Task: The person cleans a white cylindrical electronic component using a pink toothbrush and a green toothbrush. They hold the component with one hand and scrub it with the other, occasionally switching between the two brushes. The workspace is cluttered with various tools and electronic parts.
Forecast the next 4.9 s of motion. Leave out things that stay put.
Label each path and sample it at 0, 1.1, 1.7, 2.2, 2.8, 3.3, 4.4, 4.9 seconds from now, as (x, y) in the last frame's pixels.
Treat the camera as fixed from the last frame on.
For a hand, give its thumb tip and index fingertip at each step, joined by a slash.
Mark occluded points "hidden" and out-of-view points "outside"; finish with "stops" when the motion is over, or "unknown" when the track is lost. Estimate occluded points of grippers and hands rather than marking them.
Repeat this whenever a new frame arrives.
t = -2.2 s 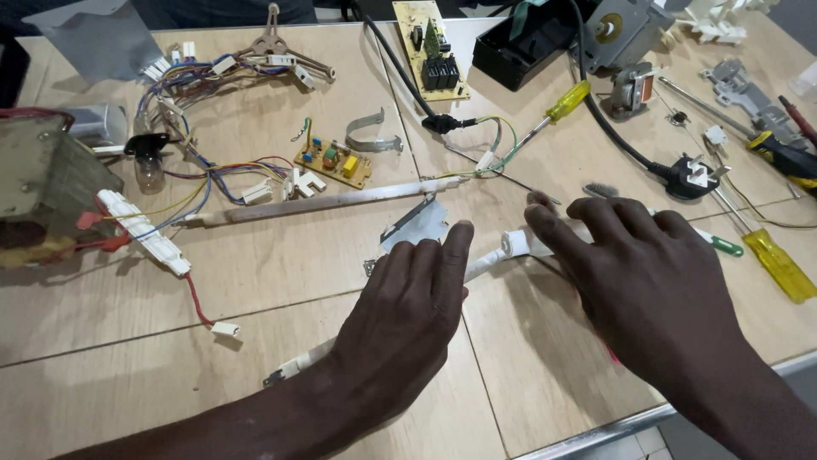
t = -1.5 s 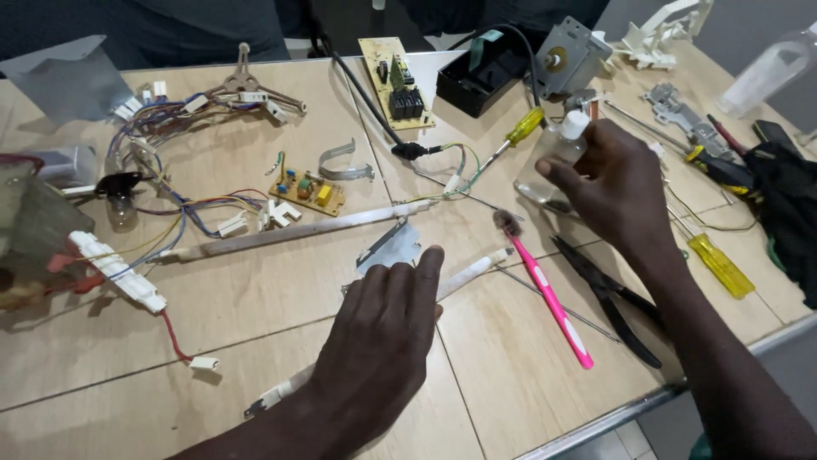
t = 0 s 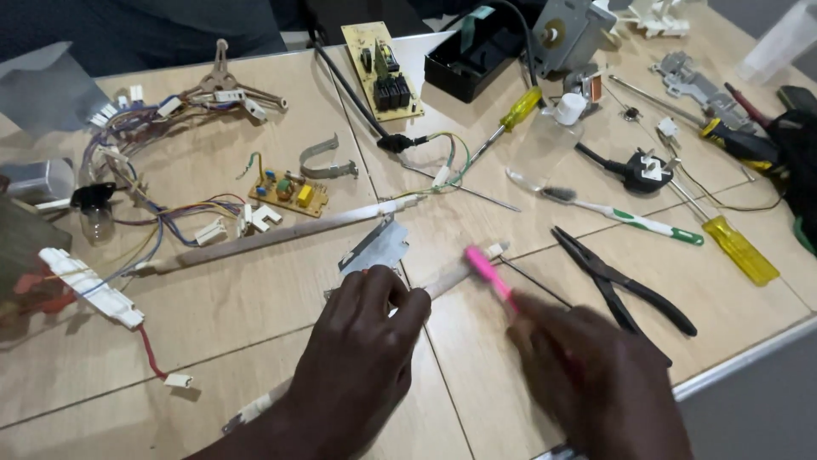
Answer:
pink toothbrush: (511, 302) (512, 285) (524, 304) (551, 302) (552, 327) (535, 303) (513, 296) (499, 290)
left hand: (375, 334)/(407, 324) (365, 342)/(407, 322) (368, 342)/(407, 321) (377, 320)/(410, 317) (367, 336)/(407, 319) (417, 297)/(408, 321) (416, 304)/(408, 320) (422, 304)/(407, 310)
right hand: (514, 335)/(507, 299) (535, 322)/(511, 280) (536, 341)/(501, 282) (594, 418)/(565, 307) (584, 372)/(554, 309) (586, 361)/(538, 293) (535, 331)/(513, 296) (514, 322)/(498, 284)

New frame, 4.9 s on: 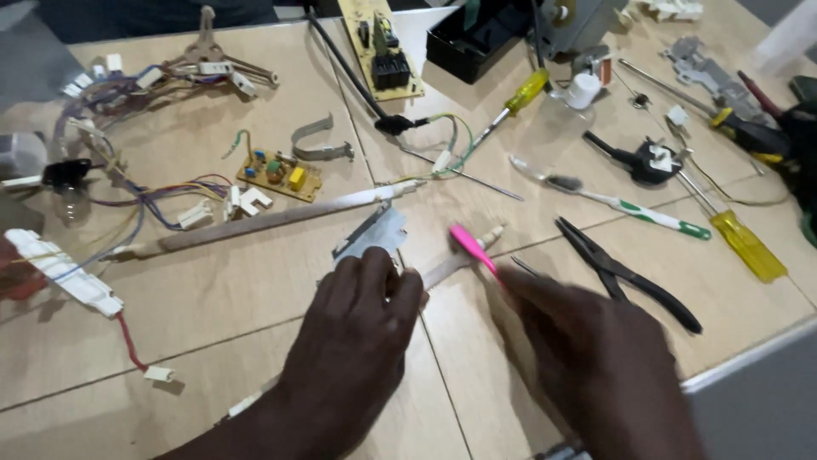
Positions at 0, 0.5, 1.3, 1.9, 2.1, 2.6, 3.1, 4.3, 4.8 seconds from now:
white cylindrical heating tube: (437, 273) (431, 270) (432, 265) (431, 269) (440, 261) (433, 267) (405, 300) (404, 290) (376, 308)
pink toothbrush: (500, 279) (484, 291) (506, 274) (467, 278) (452, 297) (443, 309) (492, 260) (415, 325) (425, 291)
left hand: (420, 293)/(404, 299) (417, 289)/(403, 283) (382, 289)/(398, 286) (386, 294)/(402, 289) (372, 301)/(404, 285) (374, 310)/(381, 309) (326, 388)/(368, 350) (340, 347)/(352, 303) (330, 337)/(344, 312)
right hand: (516, 312)/(500, 273) (490, 335)/(481, 310) (530, 298)/(508, 267) (488, 342)/(468, 281) (479, 353)/(460, 308) (486, 377)/(450, 315) (512, 315)/(502, 270) (466, 408)/(432, 342) (490, 291)/(488, 250)

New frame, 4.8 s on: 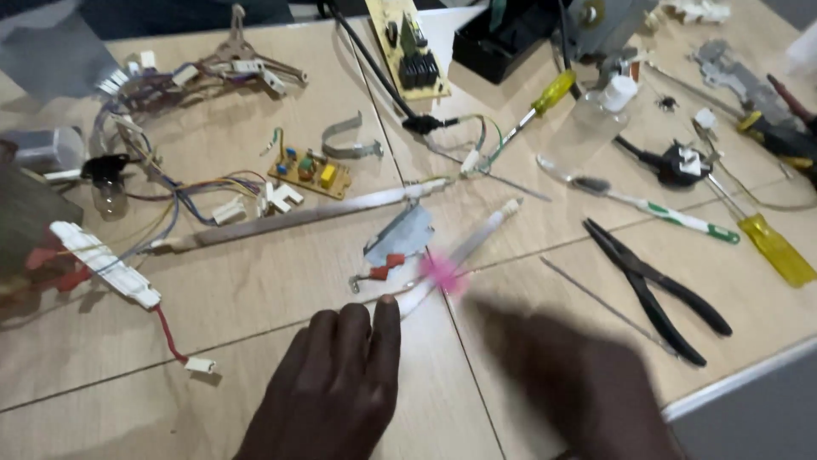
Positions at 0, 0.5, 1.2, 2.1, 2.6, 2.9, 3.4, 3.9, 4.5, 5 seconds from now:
white cylindrical heating tube: (412, 298) (416, 300) (420, 300) stops
pink toothbrush: (456, 284) (514, 281) (511, 263) (513, 310) (497, 317) (524, 305) (495, 276) (502, 285) (541, 315) (514, 328)
left hand: (368, 324)/(381, 300) (399, 327)/(379, 306) (381, 341)/(398, 311) (379, 356)/(395, 333) (390, 361)/(401, 334) (385, 353)/(402, 330) (387, 347)/(398, 326) (381, 353)/(396, 328) (375, 350)/(394, 329) (367, 346)/(392, 328)
right hand: (522, 285)/(519, 244) (542, 322)/(517, 282) (518, 309)/(511, 264) (539, 351)/(520, 301) (532, 310)/(516, 264) (534, 322)/(505, 278) (527, 316)/(494, 272) (525, 342)/(507, 276) (551, 358)/(545, 314) (516, 357)/(522, 333)

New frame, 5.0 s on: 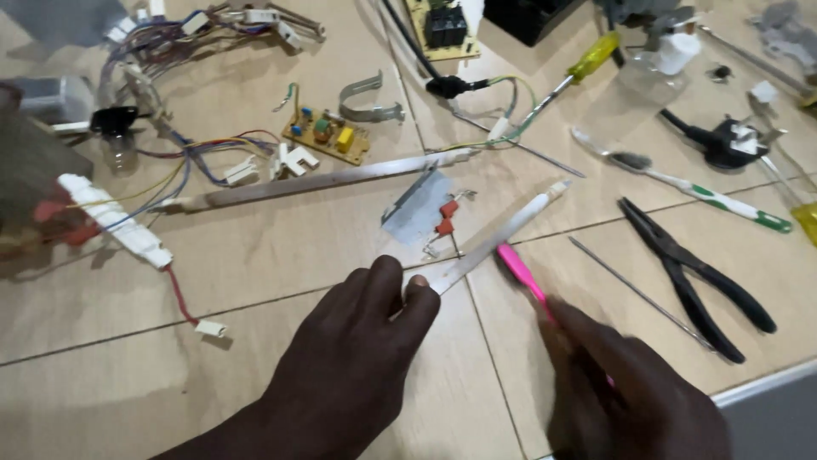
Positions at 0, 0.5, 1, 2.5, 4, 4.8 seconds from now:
white cylindrical heating tube: (447, 276) (444, 275) (442, 277) (467, 288) (510, 251) (507, 241)
pink toothbrush: (545, 304) (564, 306) (552, 315) (660, 299) (568, 267) (572, 286)
left hand: (387, 316)/(414, 299) (377, 321)/(414, 294) (382, 321)/(410, 299) (390, 345)/(446, 289) (459, 271)/(482, 280) (447, 276)/(482, 271)
right hand: (546, 334)/(553, 310) (566, 328)/(557, 279) (562, 375)/(555, 309) (635, 321)/(632, 272) (552, 319)/(558, 267) (581, 362)/(567, 286)

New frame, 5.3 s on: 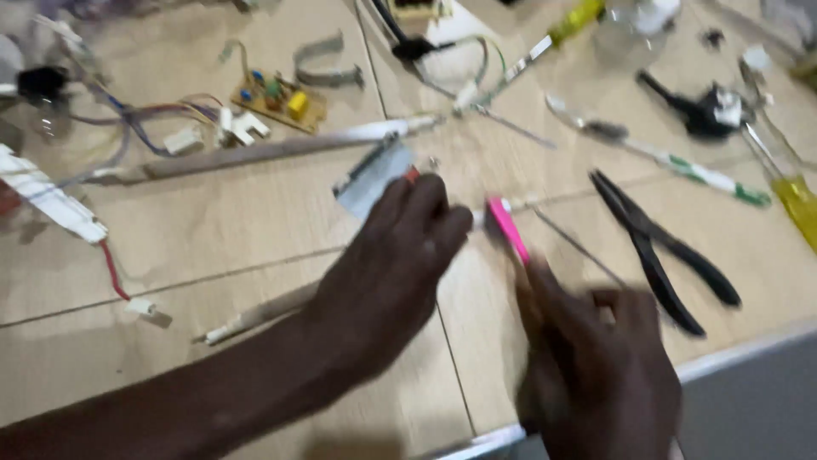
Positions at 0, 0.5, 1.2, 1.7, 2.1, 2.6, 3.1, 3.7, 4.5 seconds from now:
pink toothbrush: (525, 257) (625, 290) (619, 198) (601, 220) (594, 215) (620, 236) stops
thin metal needle file: (587, 253) (587, 253) (587, 253) (587, 253) (565, 239) (539, 223) (502, 247) (503, 249) (518, 249)
left hand: (422, 249)/(448, 243) (426, 238)/(447, 251) (430, 231)/(444, 244) (433, 235)/(446, 246) (425, 241)/(444, 246) (429, 243)/(450, 231) (419, 243)/(455, 217) (417, 237)/(451, 214) (411, 229)/(440, 233)
right hand: (537, 341)/(534, 260) (636, 342)/(640, 272) (584, 248)/(577, 243) (595, 259)/(602, 278) (586, 258)/(604, 241) (548, 252)/(539, 238) (529, 281)/(511, 258) (531, 282)/(511, 265) (535, 274)/(526, 254)

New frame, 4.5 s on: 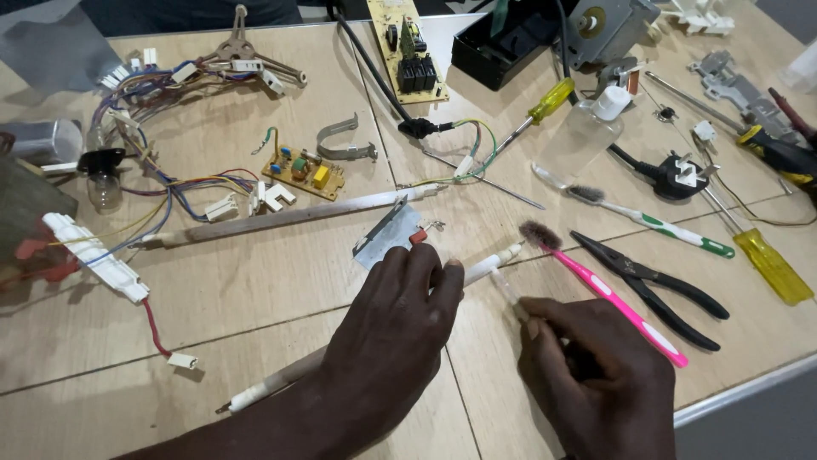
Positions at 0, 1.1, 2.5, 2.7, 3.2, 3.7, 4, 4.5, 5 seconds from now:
thin metal needle file: (516, 303) (559, 334) stops
left hand: (420, 286)/(446, 290) (456, 295)/(451, 291) (458, 298)/(459, 284) (458, 297)/(452, 287) (451, 289)/(452, 285) (435, 286)/(440, 288) (414, 286)/(430, 288) (445, 295)/(451, 285) (446, 300)/(448, 285)
right hand: (532, 326)/(523, 307) (602, 330)/(589, 313) outside outside unknown

